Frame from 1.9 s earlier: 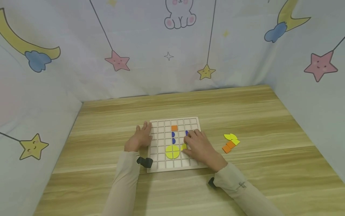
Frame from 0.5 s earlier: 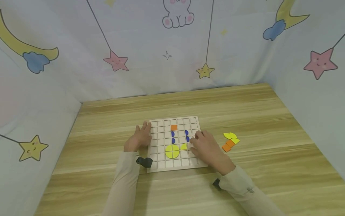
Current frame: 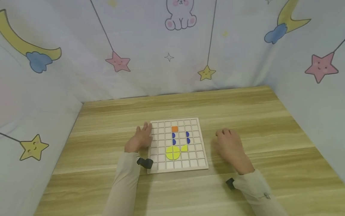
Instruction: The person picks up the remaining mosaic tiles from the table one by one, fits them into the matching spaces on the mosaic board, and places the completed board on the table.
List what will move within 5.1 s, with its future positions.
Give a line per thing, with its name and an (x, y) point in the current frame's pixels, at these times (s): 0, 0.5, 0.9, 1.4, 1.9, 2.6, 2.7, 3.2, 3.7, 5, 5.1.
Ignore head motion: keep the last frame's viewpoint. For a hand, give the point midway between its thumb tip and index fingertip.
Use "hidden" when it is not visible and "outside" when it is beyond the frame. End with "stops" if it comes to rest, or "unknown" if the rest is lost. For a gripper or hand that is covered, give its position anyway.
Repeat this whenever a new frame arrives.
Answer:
yellow quarter-circle tile: (228, 138) (228, 138) (228, 137) (228, 137) (225, 136) (209, 134) (207, 134) (193, 144) (185, 154) stops
right hand: (212, 138) (227, 140) (225, 137) (225, 137) (222, 137) (208, 135) (205, 136) (192, 146) (184, 155) (192, 147) (196, 144)

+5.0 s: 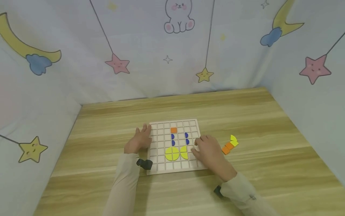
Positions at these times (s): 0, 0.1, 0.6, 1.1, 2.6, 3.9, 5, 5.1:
yellow quarter-circle tile: (233, 139) (233, 139) (233, 138) (233, 137) (206, 136) (189, 148) stops
right hand: (191, 147) (195, 144) (222, 136) (230, 141) (203, 137) (189, 148) (219, 141) (220, 140)

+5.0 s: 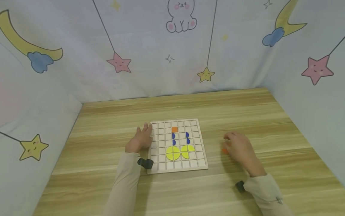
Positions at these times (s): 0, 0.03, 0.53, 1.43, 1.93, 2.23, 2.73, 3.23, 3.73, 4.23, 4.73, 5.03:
yellow quarter-circle tile: (237, 144) (237, 144) (237, 144) (237, 143) (239, 143) (231, 140) (208, 147) (195, 154) (194, 159) (193, 158) (192, 156) (191, 155)
right hand: (221, 140) (222, 140) (234, 145) (234, 144) (234, 143) (227, 141) (204, 147) (192, 153) (192, 154) (192, 158) (189, 156) (189, 154)

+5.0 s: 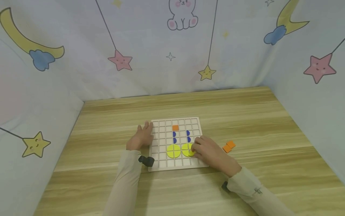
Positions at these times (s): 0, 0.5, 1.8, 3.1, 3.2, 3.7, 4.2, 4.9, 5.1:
right hand: (190, 152) (188, 153) (185, 151) (183, 152) (183, 150) (183, 147) (194, 149) (197, 147) (203, 144)

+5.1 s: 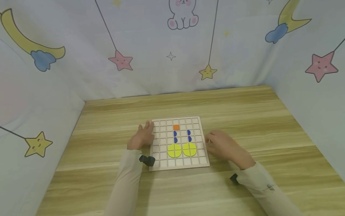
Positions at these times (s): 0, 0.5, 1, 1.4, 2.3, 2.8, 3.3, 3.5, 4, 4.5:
orange square tile: (228, 147) (228, 147) (226, 147) (222, 145) (210, 134) (199, 128) (186, 127) (184, 126) stops
right hand: (204, 144) (220, 145) (223, 146) (220, 145) (207, 135) (197, 129) (184, 127) (182, 126) (181, 126) (189, 123)

